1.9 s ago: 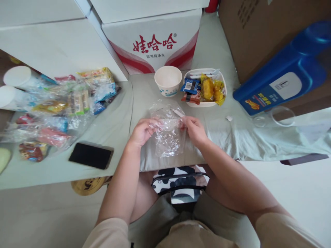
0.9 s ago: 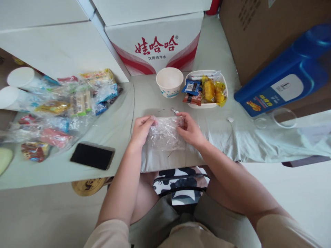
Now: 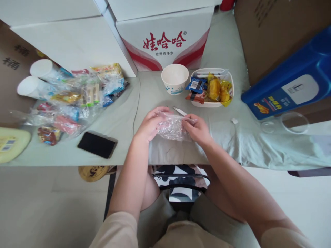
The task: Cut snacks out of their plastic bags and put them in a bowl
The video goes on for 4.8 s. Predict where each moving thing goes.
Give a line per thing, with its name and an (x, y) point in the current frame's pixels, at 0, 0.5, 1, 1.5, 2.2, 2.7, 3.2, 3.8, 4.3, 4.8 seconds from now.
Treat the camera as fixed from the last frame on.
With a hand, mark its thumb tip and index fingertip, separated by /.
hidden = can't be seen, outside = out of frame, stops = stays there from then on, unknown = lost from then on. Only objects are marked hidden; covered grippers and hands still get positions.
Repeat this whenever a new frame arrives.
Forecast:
clear plastic bag: (171, 127) (169, 127) (165, 130) (170, 130) (144, 93) hidden hidden hidden hidden hidden
clear plastic bag: (113, 84) (113, 84) (113, 84) (113, 84) hidden hidden hidden (109, 84) (103, 84) (158, 129)
light blue snack packets: (114, 85) (114, 85) (114, 85) (114, 85) hidden hidden hidden (111, 85) (103, 84) (158, 129)
white utility knife: (182, 112) (182, 112) (182, 112) (182, 112) (182, 112) (182, 112) (182, 112) (182, 112) (182, 112) (187, 119)
left hand: (169, 121)/(169, 112) (168, 125)/(165, 116) (147, 117)/(148, 123) (166, 121)/(168, 117) (142, 92)/(138, 90) (176, 90)/(179, 90) (121, 87)/(119, 80) (111, 87)/(109, 88) (105, 88)/(103, 92) (148, 117)/(166, 124)
right hand: (182, 122)/(183, 123) (178, 122)/(181, 121) (189, 120)/(178, 124) (173, 133)/(178, 138) (173, 126)/(168, 126) (178, 122)/(173, 124) (168, 134)/(165, 134) (167, 136)/(165, 137) (172, 144)/(168, 144) (193, 124)/(191, 120)

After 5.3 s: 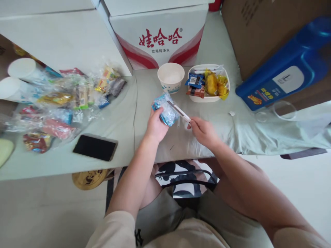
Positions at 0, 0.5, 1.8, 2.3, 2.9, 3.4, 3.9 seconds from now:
clear plastic bag: (165, 109) (172, 116) (168, 119) (177, 129) (146, 116) (146, 118) (150, 124)
light blue snack packets: (165, 111) (170, 116) (181, 120) (182, 122) (185, 118) (187, 125) (200, 127)
white utility knife: (184, 115) (192, 110) (200, 114) stops
left hand: (161, 105)/(164, 98) (177, 122)/(169, 109) (151, 114)/(143, 108) (176, 115)/(170, 121) (102, 110)/(109, 121) (106, 106)/(110, 120) (117, 106)/(118, 119)
right hand: (191, 122)/(189, 129) (197, 128)/(189, 113) (225, 112)/(223, 102) (188, 125)/(187, 121) (186, 121)/(184, 117) (187, 127)/(184, 122) (199, 128)/(199, 128)

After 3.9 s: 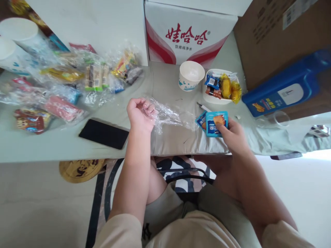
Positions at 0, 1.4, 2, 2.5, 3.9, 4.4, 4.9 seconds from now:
clear plastic bag: (167, 115) (171, 116) (173, 116) (176, 116) (180, 131) (207, 119) (209, 117)
light blue snack packets: (215, 123) (209, 79) (217, 81) stops
yellow wrapped cake: (236, 91) (236, 91) (249, 81) (241, 81) (244, 83) stops
left hand: (141, 91)/(140, 105) (145, 94)/(143, 103) (147, 96)/(144, 103) (152, 94)/(148, 102) (158, 94)/(163, 102) (184, 102)/(177, 99) (201, 123)/(198, 109)
right hand: (216, 123)/(213, 124) (206, 84)/(211, 80) (250, 82)/(256, 67) (238, 87)/(238, 80) (195, 126)/(195, 128) (214, 112)/(213, 116) (239, 110)/(224, 111)

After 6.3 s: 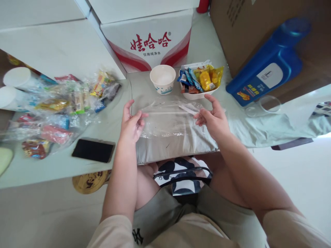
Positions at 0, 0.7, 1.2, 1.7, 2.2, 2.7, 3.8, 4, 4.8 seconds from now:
clear plastic bag: (168, 118) (167, 116) (176, 131) (178, 145) (182, 143) (178, 122) (183, 99) (188, 93) hidden
white paper bowl with teal print: (163, 79) (163, 79) (163, 79) (163, 79) (163, 79) (163, 79) (163, 79) (163, 79) (181, 62)
white tray of snacks: (199, 81) (199, 81) (199, 81) (199, 81) (199, 81) (199, 81) (199, 81) (199, 81) (207, 83)
yellow wrapped cake: (217, 76) (217, 76) (217, 76) (217, 76) (217, 76) (217, 76) (217, 76) (217, 76) (224, 80)
left hand: (144, 111)/(136, 101) (147, 116)/(145, 111) (143, 113)/(139, 117) (165, 120)/(161, 124) (143, 109)/(163, 113) (175, 123)/(175, 115) (188, 99)/(178, 101) (196, 97)/(188, 100) (178, 74)/(180, 71)
right hand: (197, 107)/(202, 95) (193, 118)/(191, 113) (204, 113)/(199, 123) (201, 141)/(191, 146) (177, 146)/(180, 148) (180, 121)/(179, 116) (197, 103)/(189, 103) (191, 104)/(184, 101) (202, 99)/(201, 99)

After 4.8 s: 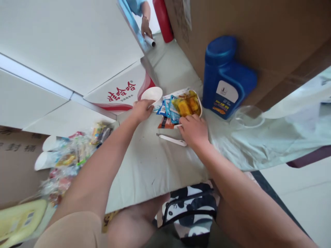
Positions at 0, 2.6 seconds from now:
left hand: (152, 108)/(155, 103) (103, 188)/(113, 181)
right hand: (179, 126)/(180, 125) (104, 144)/(104, 139)

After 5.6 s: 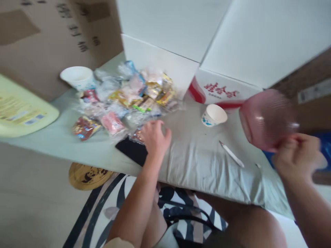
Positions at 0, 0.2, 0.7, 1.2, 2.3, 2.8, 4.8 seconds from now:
white utility knife: (232, 154) (232, 154) (230, 148) (235, 151) (226, 148) (236, 151) (236, 151)
translucent pink bowl: (269, 121) (252, 133) (261, 131) stops
clear plastic bag: (138, 134) (146, 123) (178, 133) (210, 147) (219, 139) (222, 149) (221, 155)
blue and brown snack packet: (138, 136) (148, 135) (177, 134) (201, 143) (214, 136) (216, 146) (298, 142)
left hand: (165, 130)/(163, 125) (161, 133)/(155, 124) (179, 134)/(176, 124) (200, 140)/(201, 137) (210, 137)/(208, 132) (213, 146)/(212, 138) (211, 132)/(209, 141)
right hand: (277, 139)/(264, 137) (255, 144)/(250, 145) (232, 160)/(231, 154) (236, 148)/(229, 154) (227, 153)/(221, 148) (221, 155)/(218, 145) (264, 150)/(281, 135)

